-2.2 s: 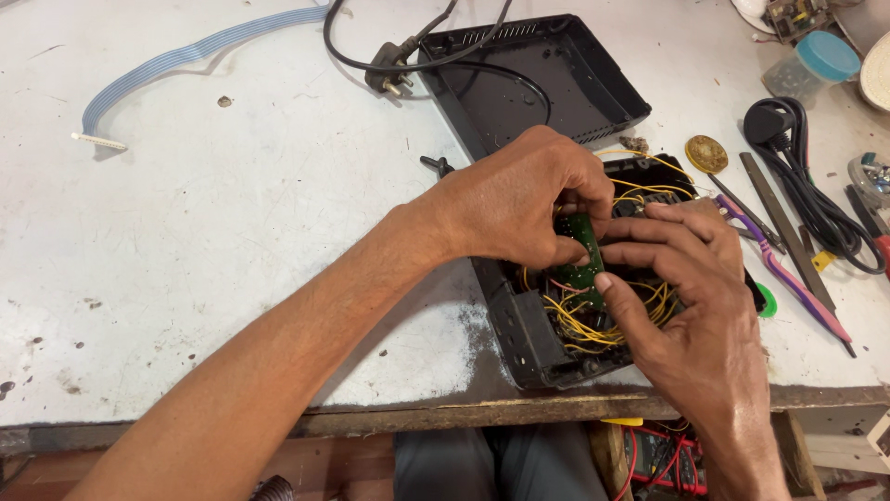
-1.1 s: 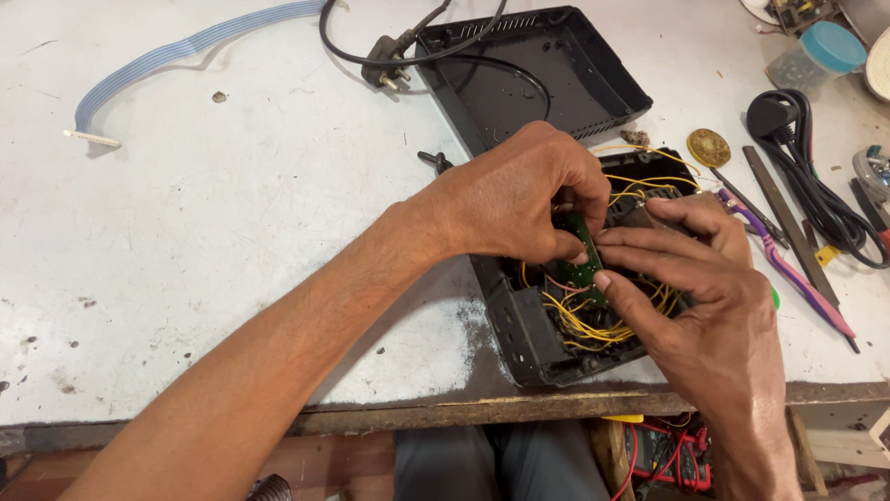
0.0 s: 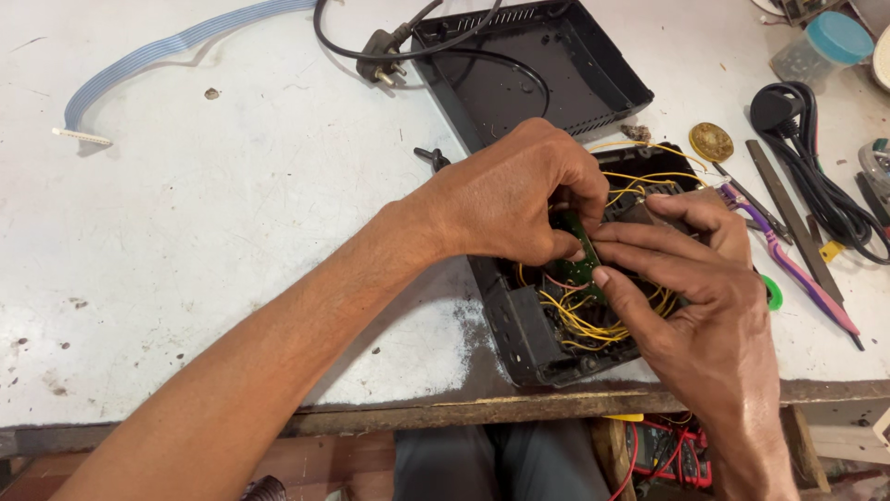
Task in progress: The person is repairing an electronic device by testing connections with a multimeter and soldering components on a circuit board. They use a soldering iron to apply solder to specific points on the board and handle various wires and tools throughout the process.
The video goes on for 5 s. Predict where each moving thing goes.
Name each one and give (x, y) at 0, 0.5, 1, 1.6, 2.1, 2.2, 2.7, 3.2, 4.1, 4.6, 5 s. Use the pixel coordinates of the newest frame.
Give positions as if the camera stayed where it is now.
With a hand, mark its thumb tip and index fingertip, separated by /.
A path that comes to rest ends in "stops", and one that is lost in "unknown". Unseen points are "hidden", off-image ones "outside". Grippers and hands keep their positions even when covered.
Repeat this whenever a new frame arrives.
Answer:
left hand: (582, 252)/(581, 232) (578, 250)/(602, 222) (579, 236)/(586, 216) (586, 227)/(597, 201) (583, 226)/(594, 200) (580, 228)/(589, 203) (582, 237)/(578, 200) (582, 238)/(582, 200) (581, 234)/(578, 201) (578, 235)/(578, 203) (570, 230)/(575, 204)

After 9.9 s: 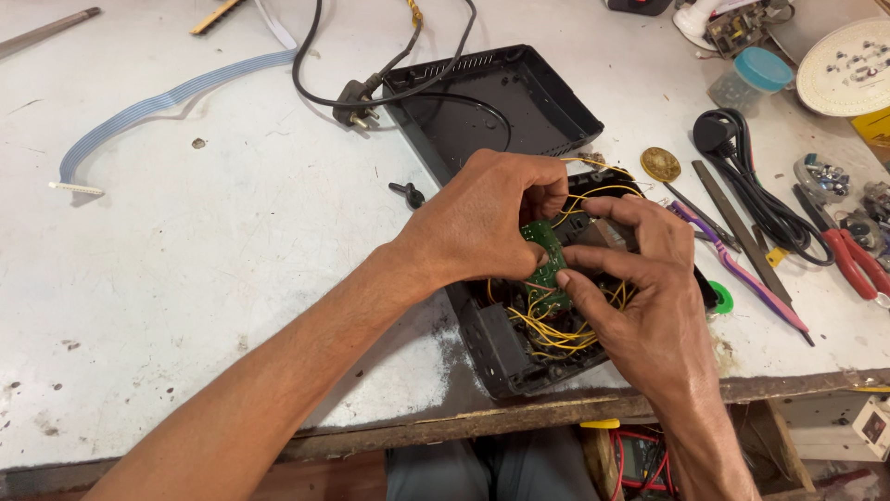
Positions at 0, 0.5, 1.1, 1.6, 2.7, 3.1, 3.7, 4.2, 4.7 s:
small green circuit board: (545, 263) (551, 268) (558, 277) stops
green solder wire spool: (720, 298) (720, 298) (720, 298) (806, 301) (617, 203) (590, 199) (546, 183) (563, 194) (564, 205)
round golden flux tin: (661, 164) (661, 164) (661, 164) (661, 164) (661, 164) (661, 164) (664, 169) (715, 193) (715, 235)
thin yellow wire: (595, 163) (595, 163) (619, 164) (616, 209) (663, 206) (658, 204) (629, 207) (636, 198) (628, 198)
left hand: (554, 262)/(536, 226) (538, 254)/(548, 227) (576, 241)/(586, 226) (598, 229)/(624, 185) (639, 248)/(662, 181) (638, 220)/(625, 210) (600, 205)/(581, 185) (631, 193)/(614, 184) (636, 203)/(614, 193)
right hand: (558, 285)/(558, 260) (584, 290)/(591, 248) (731, 330)/(761, 271) (796, 298)/(833, 273) (677, 232)/(680, 212) (703, 222)/(692, 210) (653, 184)/(684, 143) (674, 225)/(806, 105) (640, 269)/(827, 130)

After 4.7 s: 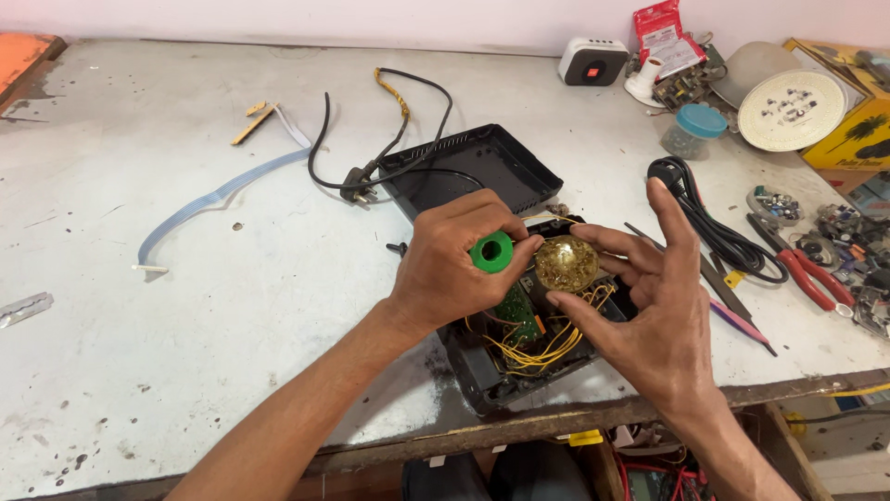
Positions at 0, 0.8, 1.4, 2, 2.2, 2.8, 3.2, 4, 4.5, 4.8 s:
green solder wire spool: (491, 252) (488, 244) (474, 253) (470, 259) (452, 261) (462, 257) (466, 260) (475, 258) stops
round golden flux tin: (566, 264) (598, 259) (692, 332) (683, 331) stops
yellow soldering iron: hidden hidden hidden outside outside outside (884, 407) (740, 387) (688, 358) (684, 344)
thin yellow wire: (547, 241) (555, 247) (556, 244) (542, 238) (531, 238) (536, 234) (540, 238) (530, 252) stops
left hand: (538, 245)/(519, 240) (539, 246)/(520, 240) (504, 291)/(485, 283) (501, 283)/(492, 276) (498, 287)/(482, 285) (498, 282)/(488, 278) stops
right hand: (556, 295)/(651, 182) (591, 284)/(711, 181) (681, 345)/(756, 284) outside outside outside outside (837, 425)/(820, 414) (769, 380)/(755, 374) (758, 355)/(747, 353)

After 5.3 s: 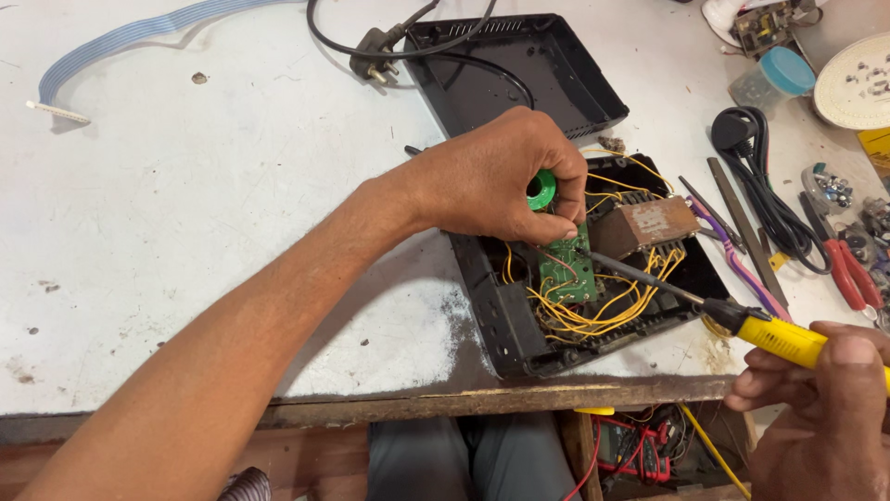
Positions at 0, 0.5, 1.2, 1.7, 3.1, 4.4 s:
right hand: (854, 346)/(814, 339) (862, 344)/(820, 334) (858, 329)/(818, 320) (853, 338)/(819, 336) (851, 357)/(818, 346) (828, 387)/(822, 362)

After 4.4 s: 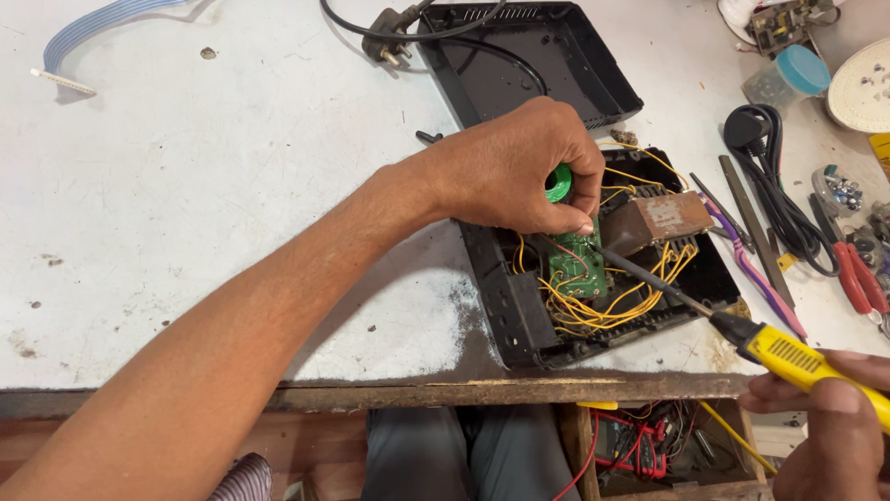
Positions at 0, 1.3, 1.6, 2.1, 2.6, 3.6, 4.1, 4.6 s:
right hand: (837, 387)/(830, 362) (829, 380)/(825, 369) (835, 382)/(827, 367) (852, 382)/(833, 361) (841, 375)/(837, 350) (847, 371)/(830, 357) (851, 379)/(835, 363) (844, 377)/(827, 359)

